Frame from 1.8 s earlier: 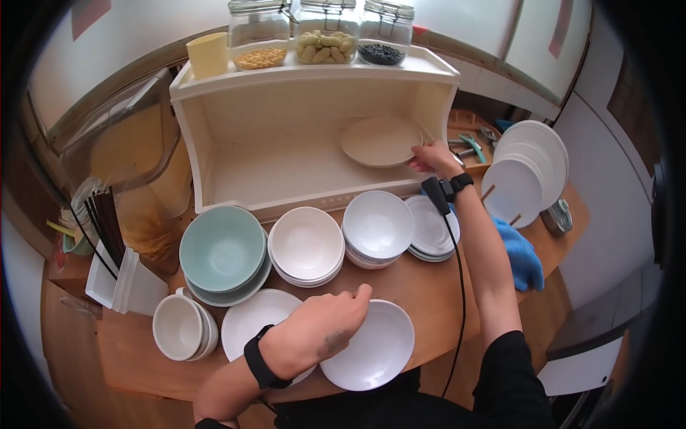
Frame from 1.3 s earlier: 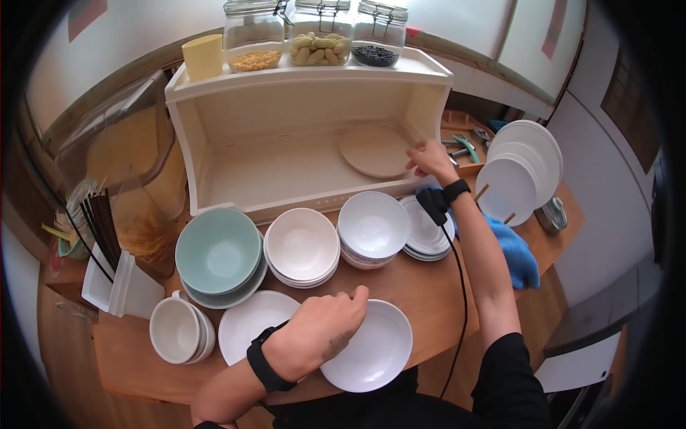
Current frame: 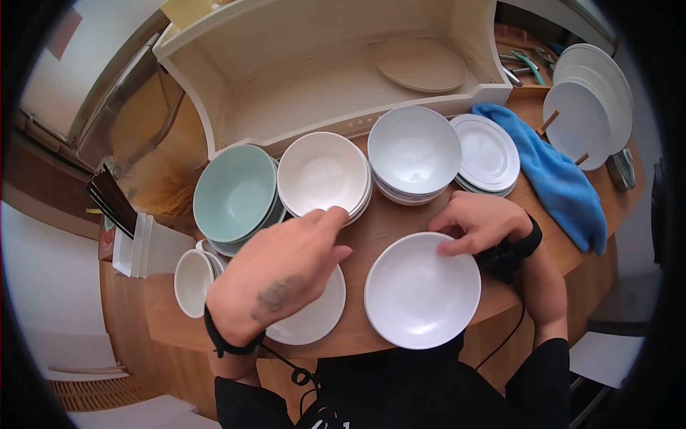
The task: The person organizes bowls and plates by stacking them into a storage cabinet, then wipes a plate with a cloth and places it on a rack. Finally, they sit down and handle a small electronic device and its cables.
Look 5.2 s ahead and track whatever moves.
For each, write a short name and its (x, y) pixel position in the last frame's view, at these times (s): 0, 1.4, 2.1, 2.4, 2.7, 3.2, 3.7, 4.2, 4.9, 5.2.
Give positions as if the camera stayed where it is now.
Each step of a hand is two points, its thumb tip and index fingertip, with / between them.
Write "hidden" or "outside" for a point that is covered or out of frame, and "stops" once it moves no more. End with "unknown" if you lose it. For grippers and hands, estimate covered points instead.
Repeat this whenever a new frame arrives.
white deep plate: (422, 291) (407, 287) (414, 289) (447, 292) (479, 237) (486, 88) (453, 59) (422, 61) stops
left hand: (341, 256)/(342, 225) (311, 232)/(323, 205) (378, 199)/(388, 184) (398, 189)/(403, 186) (401, 195)/(404, 188) (401, 227)/(414, 184) (407, 301)/(408, 242) (374, 283)/(379, 261) (393, 293)/(379, 255) (393, 296)/(381, 254)
right hand: (443, 251)/(446, 245) (437, 249)/(461, 246) (437, 249)/(462, 246) (463, 242)/(477, 245) (506, 173)/(515, 184) (527, 101)/(521, 114) (486, 66)/(481, 77) (447, 61)/(456, 78) (431, 79)/(456, 81) (428, 92)/(442, 84)

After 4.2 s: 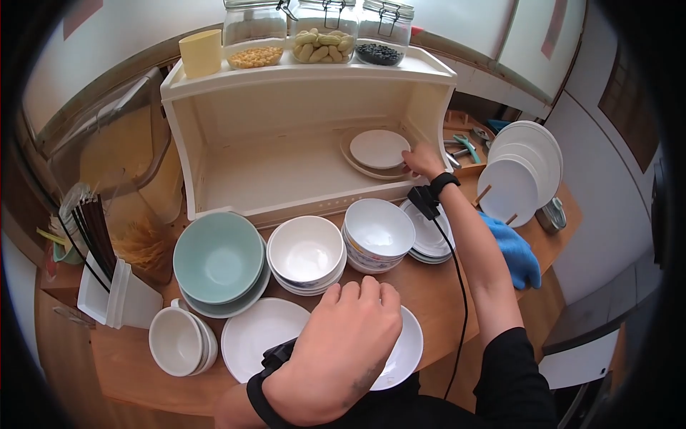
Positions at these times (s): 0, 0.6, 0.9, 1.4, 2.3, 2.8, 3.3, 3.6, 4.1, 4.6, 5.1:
white deep plate: (394, 346) (394, 346) (394, 346) (394, 346) (394, 346) (400, 318) (398, 322) (400, 328) (435, 250) (397, 137) (386, 143)
stack of white plates: (268, 343) (268, 343) (268, 343) (268, 343) (268, 343) (268, 343) (266, 349) (264, 346) (280, 352) (311, 350) (316, 346)
left hand: (370, 327)/(373, 310) (385, 332)/(374, 305) (386, 333)/(376, 304) (387, 339)/(376, 309) (362, 313)/(360, 271) (354, 327)/(357, 276) (304, 394)/(303, 331) (298, 381)/(294, 341) (309, 373)/(300, 346) (335, 360)/(323, 337) (333, 358)/(323, 334)
right hand: (401, 150)/(406, 165) (388, 166)/(407, 168) (384, 178)/(396, 171) (393, 174)/(402, 168) (405, 300)/(415, 294) (409, 290)/(413, 290) (404, 291)/(411, 289) (408, 295)/(419, 293) (447, 222)/(448, 235) (420, 145)/(417, 155) (408, 141)/(406, 151)

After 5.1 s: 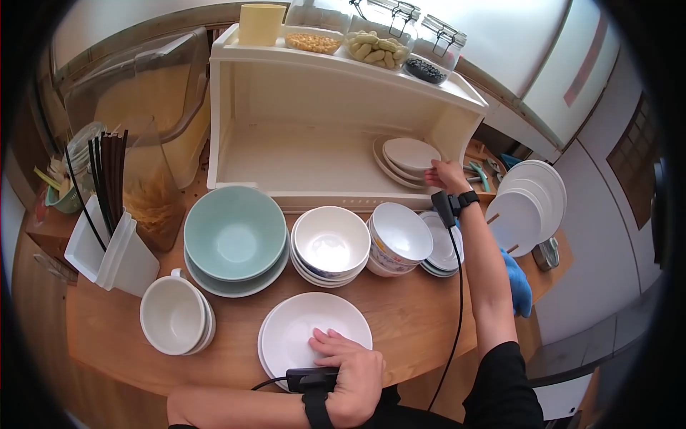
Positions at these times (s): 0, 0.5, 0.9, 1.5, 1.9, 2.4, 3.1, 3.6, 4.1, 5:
stack of white plates: (315, 341) (323, 340) (328, 336) (321, 339) (321, 339) (337, 338) (366, 330) (359, 339) (359, 337) (355, 342)
left hand: (338, 354)/(331, 328) (344, 348)/(335, 327) (345, 347)/(337, 325) (337, 360)/(330, 328) (335, 362)/(329, 328) (299, 364)/(276, 330) (308, 375)/(302, 331) (311, 376)/(302, 326) (322, 369)/(300, 329) (303, 374)/(299, 317)
right hand: (431, 158)/(427, 167) (427, 169)/(432, 169) (420, 176)/(424, 176) (420, 176)/(424, 175) (448, 174)/(448, 167) (373, 332)/(376, 330) (386, 304)/(394, 305) (387, 318)/(392, 318) (388, 317)/(383, 310) (385, 314)/(376, 322)

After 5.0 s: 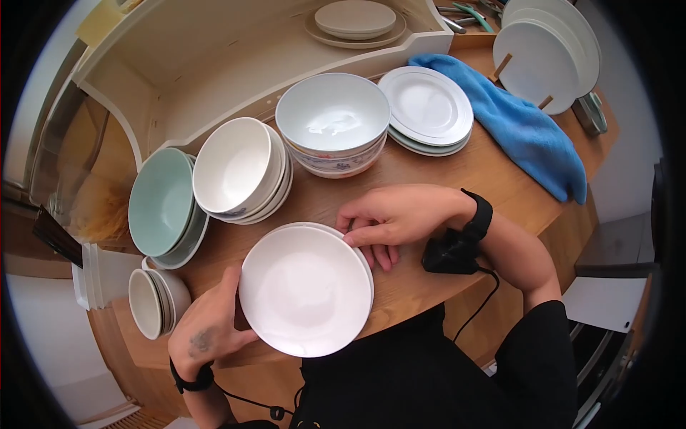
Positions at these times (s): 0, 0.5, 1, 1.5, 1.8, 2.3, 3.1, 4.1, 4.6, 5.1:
stack of white plates: (305, 290) (306, 286) (303, 290) (312, 298) (311, 312) (345, 249) outside (364, 7) (352, 7) (358, 6)
left hand: (270, 331)/(250, 266) (276, 345)/(247, 265) (273, 328)/(249, 272) (282, 329)/(254, 276) (269, 330)/(250, 271) (253, 267)/(250, 197) outside/(318, 6) (333, 10)/(324, 14) (328, 1)/(311, 7) outside/(320, 11)
right hand: (347, 240)/(349, 247) (347, 261)/(347, 248) (338, 254)/(337, 246) (339, 274)/(338, 244) (341, 277)/(318, 244) (415, 192)/(377, 147) outside (392, 3)/(392, 9) (388, 18)/(388, 16) (398, 17)/(385, 10)

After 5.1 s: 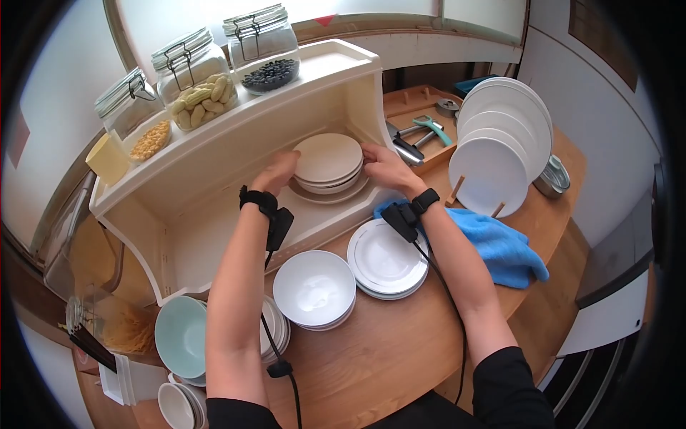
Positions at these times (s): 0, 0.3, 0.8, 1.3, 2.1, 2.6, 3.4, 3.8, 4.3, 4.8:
left hand: (297, 151)/(297, 158) (297, 150)/(301, 161) (295, 149)/(299, 161) (297, 142)/(304, 157) (293, 143)/(301, 158) (296, 142)/(302, 158) (300, 148)/(291, 153) (289, 184)/(273, 187) (337, 301)/(302, 252) (340, 306)/(316, 269)
right hand: (362, 163)/(351, 155) (367, 164)/(354, 150) (369, 163)/(353, 146) (363, 160)/(355, 150) (365, 167)/(354, 147) (363, 167)/(353, 147) (363, 163)/(359, 140) (369, 162)/(365, 138) (415, 230)/(421, 223) (414, 244)/(418, 243)

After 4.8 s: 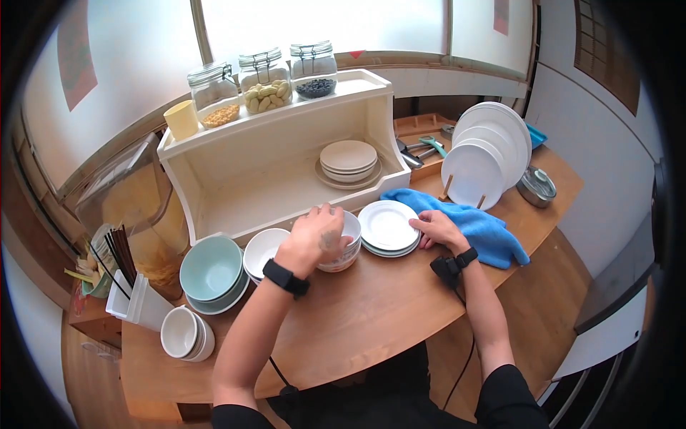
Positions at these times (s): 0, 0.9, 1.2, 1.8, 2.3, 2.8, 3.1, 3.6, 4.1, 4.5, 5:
stack of small rimmed plates: (389, 226) (399, 239) (394, 239) (396, 248) (403, 241) (396, 302) (374, 309) stops
white saucer: hidden hidden hidden hidden (365, 221) (365, 221) (365, 221) (365, 221) (377, 236) (382, 225) (351, 145)
left hand: (350, 243)/(335, 218) (385, 292)/(368, 283) (380, 296)/(361, 291) (387, 296)/(367, 285) (392, 302)/(372, 289) (391, 311)/(386, 305) (397, 340)/(391, 341) (392, 338)/(375, 326) unknown
right hand: (410, 219)/(414, 225) (414, 238)/(416, 234) (410, 237)/(410, 219) (414, 238)/(421, 229) (420, 229)/(428, 224) (414, 289)/(419, 275) (391, 299)/(400, 285) (386, 298)/(394, 275) (423, 241)/(429, 251) (433, 222)/(438, 230) (383, 146)/(383, 152)

